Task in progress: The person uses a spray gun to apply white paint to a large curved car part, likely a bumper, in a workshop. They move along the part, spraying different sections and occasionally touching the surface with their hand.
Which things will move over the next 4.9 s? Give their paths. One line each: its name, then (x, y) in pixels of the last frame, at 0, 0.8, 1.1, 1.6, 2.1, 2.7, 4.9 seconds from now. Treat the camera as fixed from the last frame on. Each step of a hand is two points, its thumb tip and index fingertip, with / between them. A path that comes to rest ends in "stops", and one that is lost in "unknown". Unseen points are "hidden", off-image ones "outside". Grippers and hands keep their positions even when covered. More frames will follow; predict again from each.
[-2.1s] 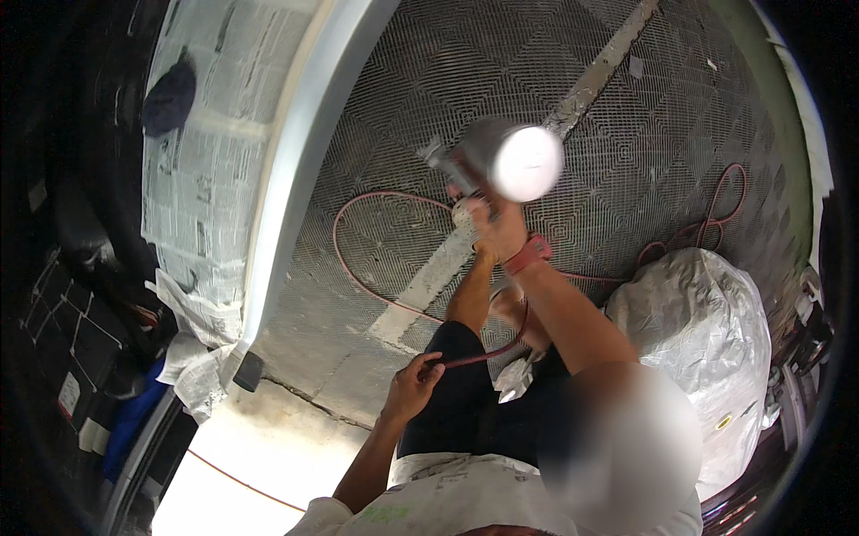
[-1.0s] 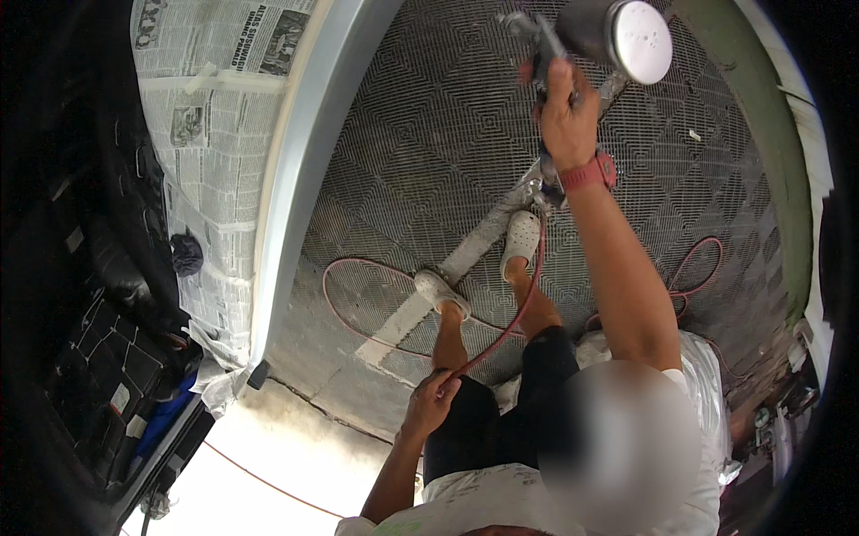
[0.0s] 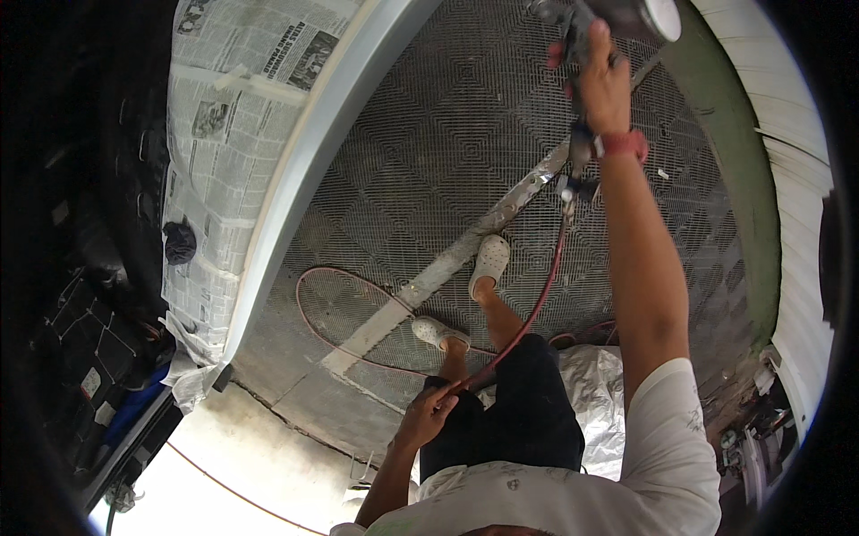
metal spray gun with white-lidded cup: (593, 29) (455, 277) (396, 375) (275, 431) (237, 427) (200, 423) (77, 278)
red air hose: (523, 331) (434, 437) (388, 464) (346, 506) (351, 477) (292, 463) (95, 318)
left hand: (456, 399)/(456, 383) (389, 474)/(380, 471) (361, 475)/(357, 472) (339, 511)/(343, 510) (348, 507)/(355, 506) (287, 486)/(292, 486) unknown
right hand: (593, 23)/(566, 32) (445, 289)/(444, 253) (366, 391)/(394, 334) (263, 440)/(274, 414) (233, 432)/(240, 419) (195, 426)/(200, 415) (77, 285)/(81, 273)

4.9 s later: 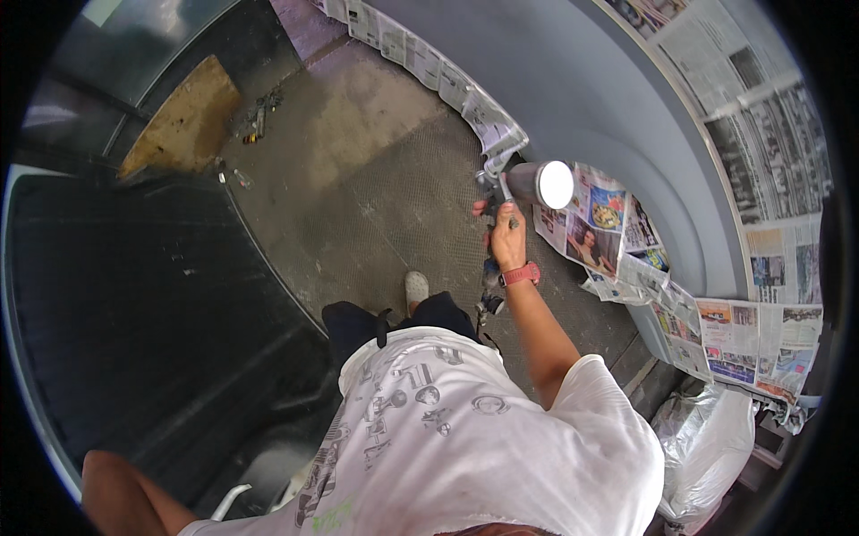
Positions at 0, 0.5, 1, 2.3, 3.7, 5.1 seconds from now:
metal spray gun with white-lidded cup: (514, 185) (405, 85) (382, 30) (396, 35) (393, 22) (391, 1)
red air hose: (497, 348) (354, 227) (405, 109) (310, 48) (301, 43) (292, 31)
right hand: (507, 200)/(493, 185) (394, 86)/(393, 91) (373, 27)/(377, 38) (391, 29)/(395, 39) (389, 16)/(394, 27) outside/(394, 6)

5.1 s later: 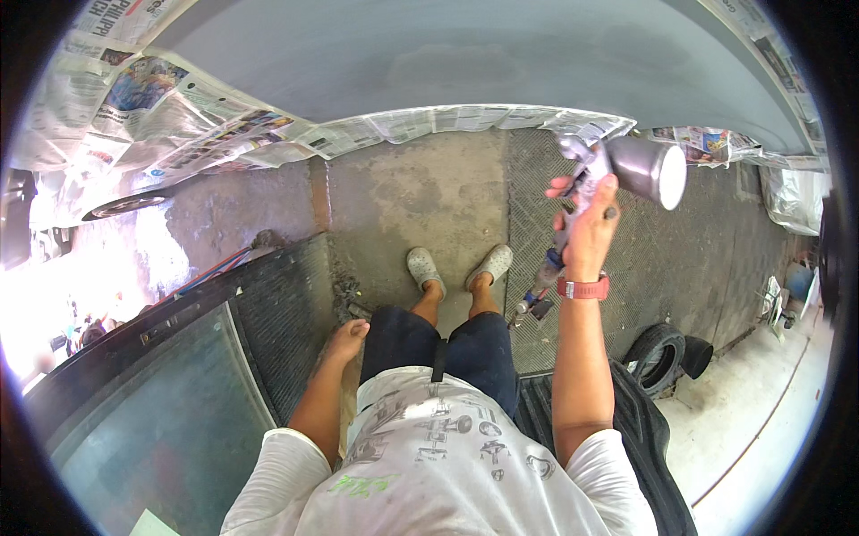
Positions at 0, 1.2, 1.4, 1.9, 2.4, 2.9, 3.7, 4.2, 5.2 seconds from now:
metal spray gun with white-lidded cup: (608, 166) (627, 218) (546, 184) (578, 160) (615, 171) (675, 141) (764, 184) (660, 99) (677, 207)
red air hose: (511, 323) (676, 184) (629, 245) (633, 223) (675, 238) (708, 213) (657, 269) (710, 268) (590, 268)
left hand: (368, 324)/(363, 321) (449, 288)/(451, 276) (482, 269)/(493, 260) (522, 238)/(528, 233) (537, 253)/(544, 247) (389, 310)/(380, 312) (403, 300)/(392, 297) (397, 317)/(390, 316) (369, 321)/(363, 317)
right hand: (608, 175)/(584, 155) (625, 233)/(609, 193) (531, 207)/(519, 175) (567, 177)/(554, 153) (602, 190)/(587, 158) (681, 155)/(641, 139) (770, 192)/(741, 172) (668, 114)/(617, 99) (672, 205)/(651, 192)

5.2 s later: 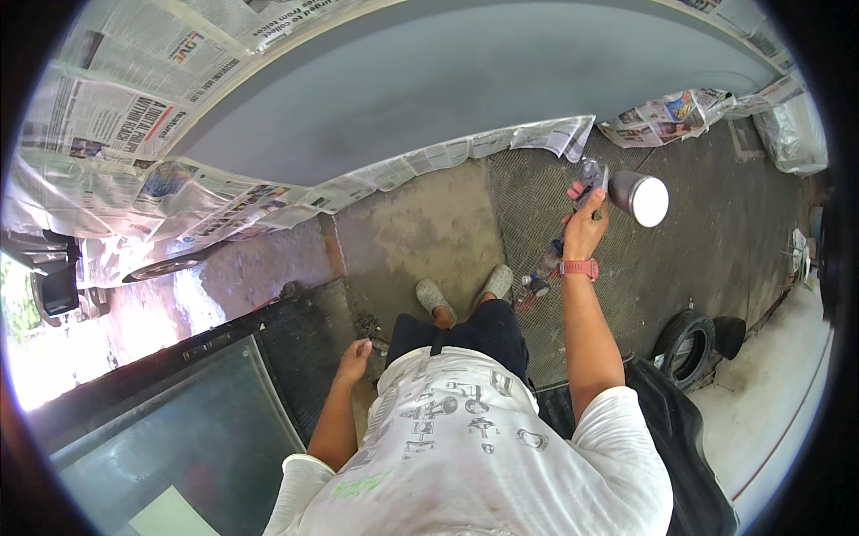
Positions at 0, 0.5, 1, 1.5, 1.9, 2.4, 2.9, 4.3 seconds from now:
metal spray gun with white-lidded cup: (611, 188) (444, 201) (411, 209) (541, 207) (473, 203) (619, 177) (567, 194) (592, 191)
red air hose: (533, 267) (552, 225) (539, 226) (603, 178) (577, 226) (658, 158) (632, 188) (640, 169)
left hand: (370, 343)/(367, 342) (355, 357)/(351, 353) (355, 369)/(352, 365) (381, 347)/(377, 342) (391, 339)/(386, 333) (403, 335)/(398, 330) (436, 371)/(422, 376) (507, 144)/(514, 126)
right hand: (599, 187)/(583, 181) (428, 212)/(431, 200) (400, 220)/(405, 213) (521, 209)/(528, 195) (468, 213)/(465, 202) (610, 178)/(594, 176) (560, 202)/(558, 188) (592, 198)/(579, 184)

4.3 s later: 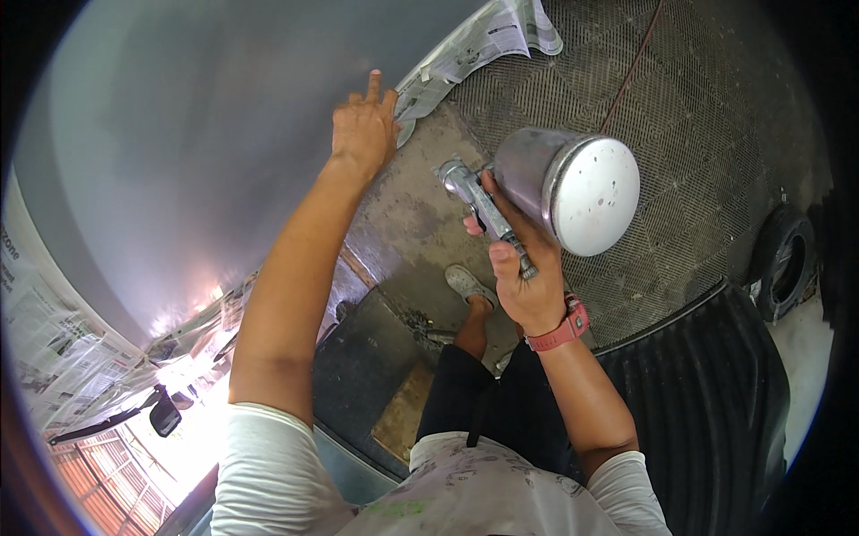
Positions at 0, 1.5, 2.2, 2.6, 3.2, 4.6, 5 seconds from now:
metal spray gun with white-lidded cup: (513, 194) (716, 102) (259, 282) outside (27, 330) (340, 327) (359, 232)
red air hose: (631, 74) (513, 361) (510, 385) (479, 414) (416, 481) (523, 436) (553, 288)
left hand: (393, 125)/(387, 91) (411, 370)/(407, 357) (415, 379)/(414, 372) (414, 368)/(414, 360) (409, 369)/(409, 360) (403, 370)/(403, 362) (409, 385)/(410, 379)
right hand: (491, 245)/(492, 176) (694, 162)/(597, 117) (261, 314)/(290, 296) (443, 124)/(459, 117) (56, 431)/(179, 271) (353, 387)/(361, 322) (357, 270)/(368, 265)

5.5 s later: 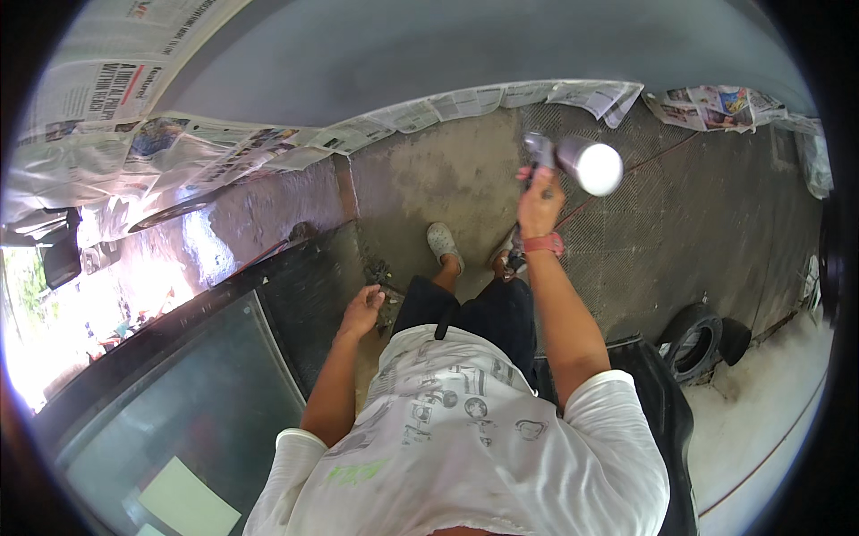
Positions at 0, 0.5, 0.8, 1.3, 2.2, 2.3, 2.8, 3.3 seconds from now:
metal spray gun with white-lidded cup: (557, 157) (405, 171) (504, 152) (469, 163) (700, 236) (697, 265) (617, 312) (681, 267)
red air hose: (644, 161) (556, 182) (568, 189) (554, 204) (595, 262) (603, 267) (636, 352) (663, 368)
left hand: (382, 293)/(377, 287) (341, 317)/(337, 313) (346, 305)/(343, 298) (352, 300)/(348, 292) (386, 287)/(380, 280) (404, 294)/(397, 287) (488, 297)/(471, 304) (482, 261)/(471, 262)
right hand: (542, 168)/(535, 159) (390, 184)/(398, 180) (484, 162)/(493, 153) (450, 179)/(449, 165) (694, 241)/(678, 209) (691, 272)/(674, 240) (611, 337)/(603, 300) (682, 280)/(665, 256)

